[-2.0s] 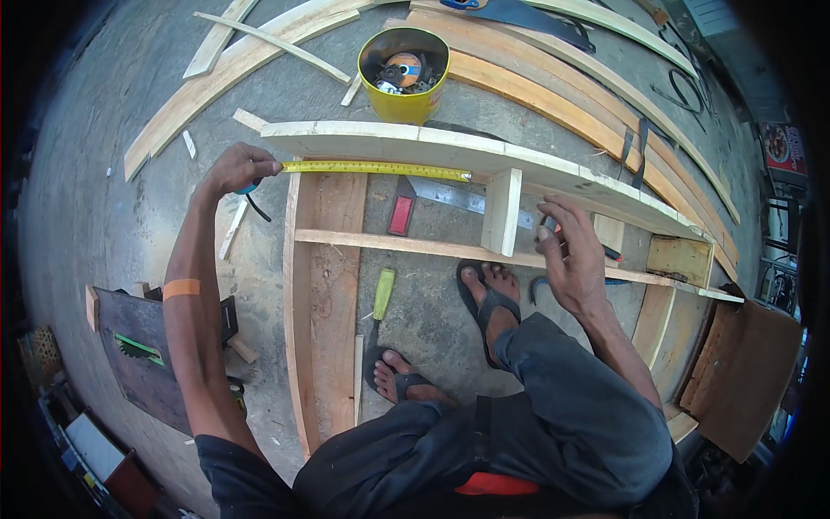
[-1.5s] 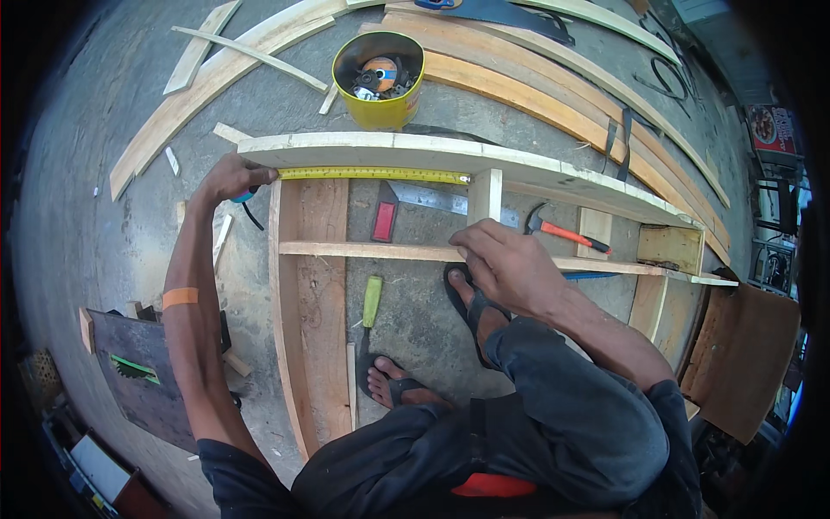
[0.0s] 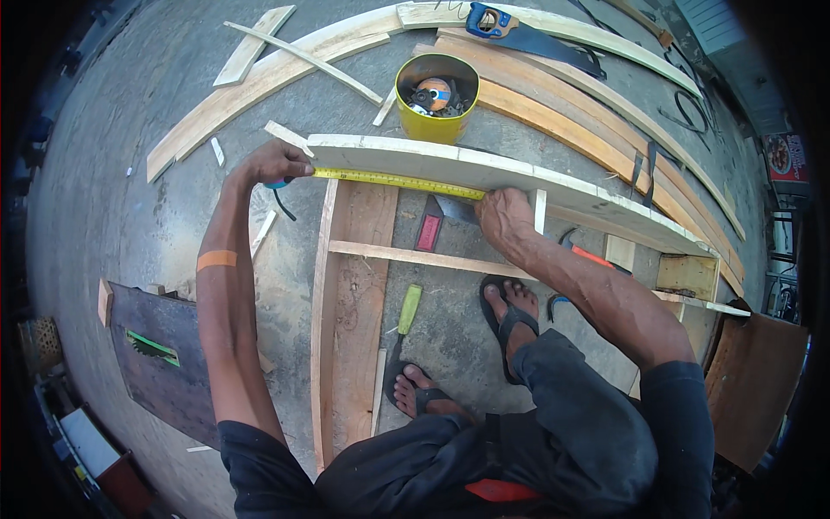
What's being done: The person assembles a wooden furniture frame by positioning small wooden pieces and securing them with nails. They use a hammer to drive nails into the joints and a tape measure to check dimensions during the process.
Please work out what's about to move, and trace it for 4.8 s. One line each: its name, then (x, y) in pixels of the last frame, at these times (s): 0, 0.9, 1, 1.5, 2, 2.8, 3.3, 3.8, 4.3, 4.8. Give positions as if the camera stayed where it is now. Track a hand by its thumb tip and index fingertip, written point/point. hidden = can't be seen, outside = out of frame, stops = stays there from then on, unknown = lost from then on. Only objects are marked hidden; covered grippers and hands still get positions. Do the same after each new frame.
pink and blue tape measure: (276, 179) (288, 183) (290, 184) (277, 242) (283, 240) (249, 237) (267, 161) stops
left hand: (312, 175)/(307, 178) (322, 173)/(320, 172) (317, 177)/(316, 176) (309, 233)/(309, 234) (309, 234)/(311, 230) (261, 212)/(264, 208) (289, 111)/(279, 97) (406, 131)/(404, 134) (409, 140)/(406, 144) (413, 116)/(406, 121)
right hand: (490, 212)/(492, 216) (490, 344)/(495, 336) (495, 335)/(496, 324) (507, 326)/(499, 298) (506, 330)/(495, 293) (588, 256)/(588, 248) (582, 271)/(582, 256) (583, 286)/(580, 279) (585, 294)/(582, 287) (585, 282)/(583, 275)

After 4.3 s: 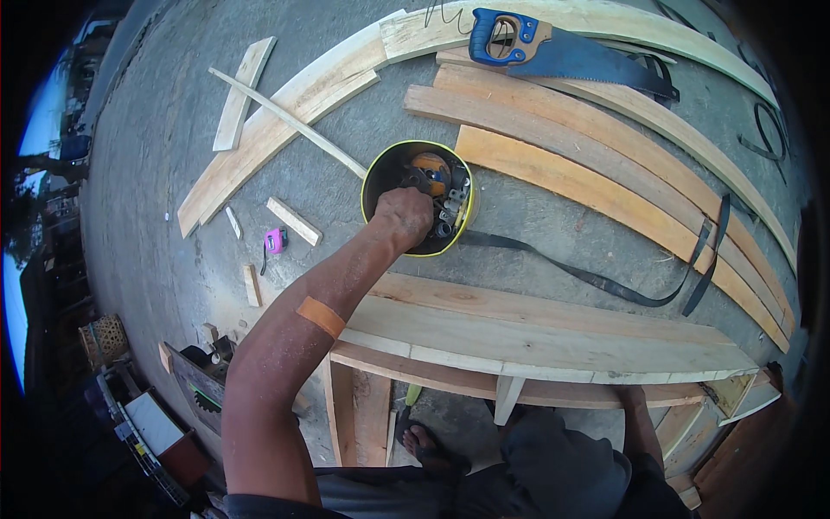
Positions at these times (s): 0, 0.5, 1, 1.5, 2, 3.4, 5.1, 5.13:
orange-handled claw hammer: hidden hidden (661, 456) hidden outside (444, 470) (384, 449) (381, 439)
small metal nail: hidden hidden (300, 486) hidden hidden (492, 361) (462, 383) (455, 378)
left hand: (414, 217)/(413, 217) (399, 221)/(396, 218) (305, 505)/(315, 498) outside (465, 510)/(468, 505) (494, 365)/(498, 358) (462, 384)/(476, 374) (459, 381)/(469, 372)
right hand: (608, 368)/(609, 358) (610, 359)/(611, 349) (663, 464)/(678, 448) unknown

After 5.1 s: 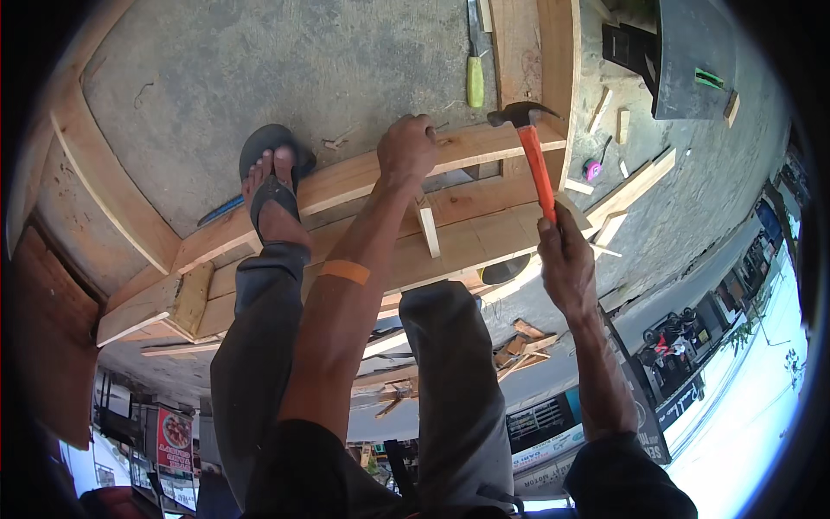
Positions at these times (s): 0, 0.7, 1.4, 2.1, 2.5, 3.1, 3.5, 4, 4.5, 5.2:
orange-handled claw hammer: (538, 166) (522, 258) (517, 230) (440, 122) (431, 139) (440, 146) (431, 135) (457, 51) (431, 144) (450, 75)
small metal nail: (440, 127) (409, 139) (381, 152) (403, 148) (401, 152) hidden hidden hidden hidden hidden
left hand: (439, 136)/(425, 131) (429, 126)/(430, 117) (388, 150)/(388, 147) (403, 151)/(399, 148) (409, 153)/(401, 151) (445, 227)/(386, 170) stops
right hand: (543, 215)/(546, 201) (525, 304)/(523, 294) (523, 285)/(521, 270) (466, 167)/(470, 157) (461, 158)/(466, 152) (471, 168)/(475, 161) (460, 147)/(467, 140) (460, 144)/(468, 133) (461, 157)/(466, 143) (499, 117)/(507, 121)

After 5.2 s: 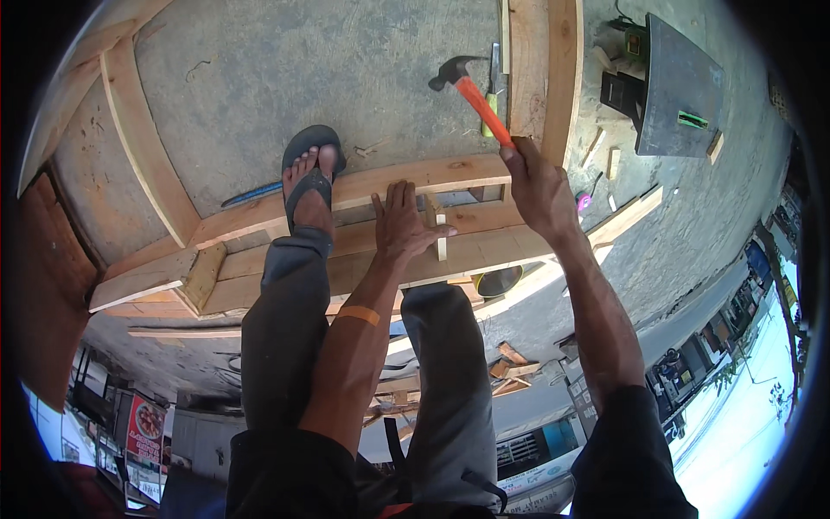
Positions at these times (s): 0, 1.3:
orange-handled claw hammer: (481, 108) (566, 83)

